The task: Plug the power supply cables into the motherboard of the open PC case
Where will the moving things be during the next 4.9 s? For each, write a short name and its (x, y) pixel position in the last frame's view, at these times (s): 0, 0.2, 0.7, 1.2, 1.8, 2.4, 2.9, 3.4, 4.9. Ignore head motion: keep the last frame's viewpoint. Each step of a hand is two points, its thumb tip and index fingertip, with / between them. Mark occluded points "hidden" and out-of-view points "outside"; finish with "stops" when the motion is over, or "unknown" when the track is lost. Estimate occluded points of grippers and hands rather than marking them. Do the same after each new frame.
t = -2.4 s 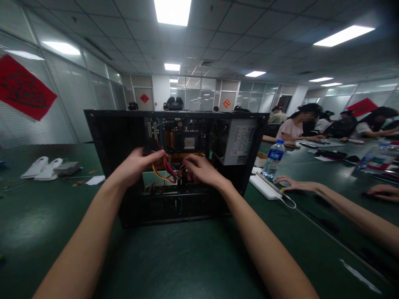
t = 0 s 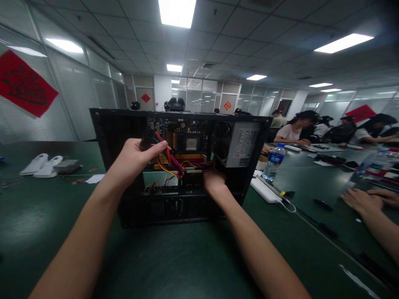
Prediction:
multicolored power cable bundle with black connector: (168, 155) (171, 159) (172, 167) (186, 159) (210, 161) (202, 164) (203, 166) (203, 166) (204, 180)
left hand: (170, 145)/(167, 149) (173, 149)/(169, 154) (175, 156)/(168, 163) (188, 156)/(184, 156) (187, 181)/(187, 161) (190, 171)/(183, 164) (191, 170)/(181, 160) (189, 176)/(193, 143) (203, 200)/(213, 163)
right hand: (208, 181)/(208, 179) (208, 184)/(207, 181) (194, 179)/(196, 182) (184, 183)/(189, 187) (206, 154)/(209, 169) (202, 153)/(204, 169) (200, 150)/(202, 171) (194, 179)/(192, 173) (203, 201)/(187, 186)

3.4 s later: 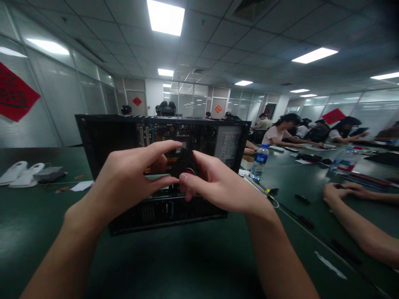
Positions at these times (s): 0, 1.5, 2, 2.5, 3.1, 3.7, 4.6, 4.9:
multicolored power cable bundle with black connector: (186, 169) (187, 182) (188, 184) (186, 185) (186, 182) (188, 183) (184, 181) (184, 181)
left hand: (174, 178)/(178, 148) (187, 200)/(195, 166) (186, 204)/(196, 169) (180, 203)/(193, 168) (181, 198)/(193, 163) (178, 189)/(192, 155) (180, 195)/(190, 167) (180, 194)/(189, 167)
right hand: (178, 181)/(177, 176) (184, 200)/(172, 188) (186, 203)/(177, 195) (182, 204)/(177, 199) (183, 188)/(191, 198) (183, 183)/(183, 185) (183, 196)/(176, 189) (183, 200)/(176, 190)

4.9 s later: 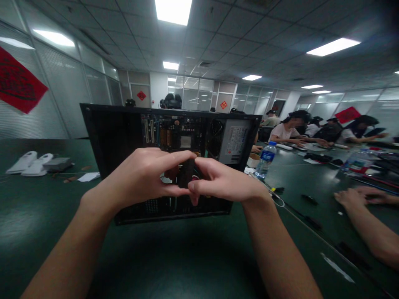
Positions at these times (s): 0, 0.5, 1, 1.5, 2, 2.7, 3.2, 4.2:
multicolored power cable bundle with black connector: (189, 174) (186, 175) (185, 174) (183, 173) (184, 171) (187, 172) (187, 175) (181, 176)
left hand: (185, 187)/(194, 160) (183, 187)/(192, 160) (182, 186)/(191, 160) (182, 186)/(191, 159) (181, 181)/(188, 156) (176, 171)/(177, 146) (175, 163)/(176, 158) (177, 168)/(183, 167)
right hand: (187, 193)/(181, 183) (187, 192)/(176, 183) (185, 191)/(177, 183) (185, 190)/(174, 182) (182, 174)/(176, 173) (183, 162)/(171, 155) (183, 158)/(177, 156) (190, 170)/(187, 166)

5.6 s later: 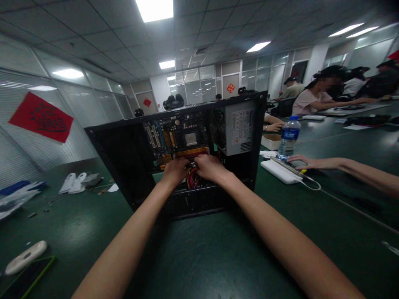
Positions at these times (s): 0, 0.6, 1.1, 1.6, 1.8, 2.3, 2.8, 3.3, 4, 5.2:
right hand: (200, 169)/(198, 166) (200, 169)/(197, 167) (199, 171)/(197, 168) (199, 172)/(197, 168) (199, 172)/(196, 168) (198, 168)/(196, 167) (195, 165)/(192, 164) (195, 165)/(193, 165) (202, 164)/(199, 165) (201, 160)/(198, 161)

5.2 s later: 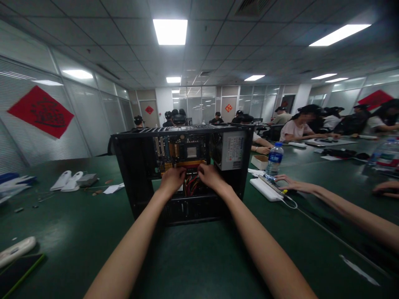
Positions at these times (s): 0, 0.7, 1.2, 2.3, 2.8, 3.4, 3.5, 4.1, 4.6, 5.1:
multicolored power cable bundle with black connector: (191, 183) (192, 180) (192, 183) (192, 183) (193, 185) (199, 180) (200, 180) (195, 180) (187, 190) (187, 187)
left hand: (184, 173)/(186, 171) (191, 185)/(189, 175) (189, 183)/(191, 178) (193, 185)/(191, 177) (193, 186)/(192, 180) (196, 185)/(196, 188) (196, 184)/(197, 187) (189, 180)/(189, 184) (189, 196)/(187, 196) (188, 203)/(191, 180)
right hand: (199, 172)/(197, 172) (189, 179)/(188, 176) (189, 178)/(188, 176) (191, 178)/(192, 178) (191, 180)/(191, 180) (197, 195)/(193, 195) (197, 195)/(194, 196) (196, 160)/(195, 175) (181, 179)/(190, 189) (183, 188)/(183, 182)

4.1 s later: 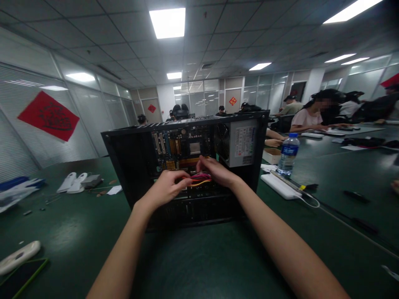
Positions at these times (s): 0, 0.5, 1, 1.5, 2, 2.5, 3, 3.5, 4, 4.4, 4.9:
multicolored power cable bundle with black connector: (198, 179) (188, 191) (189, 189) (190, 190) (187, 184) (185, 176) (188, 178) (188, 178) (193, 176) (195, 185) (196, 179)
left hand: (191, 179)/(192, 183) (191, 199)/(190, 198) (190, 209)/(193, 181) (189, 205)/(192, 177) (185, 190)/(188, 165) (181, 188)/(189, 161) (180, 188)/(189, 163) (182, 191)/(188, 165) (183, 183)/(184, 161) (183, 181)/(184, 162) (186, 170)/(188, 167)
right hand: (198, 157)/(198, 173) (181, 179)/(192, 190) (183, 191)/(184, 184) (182, 186)/(185, 189) (182, 175)/(185, 185) (182, 181)/(185, 185) (183, 189)/(180, 187) (184, 191)/(175, 186) (191, 163)/(182, 156) (188, 175)/(177, 173) (197, 165)/(194, 165)

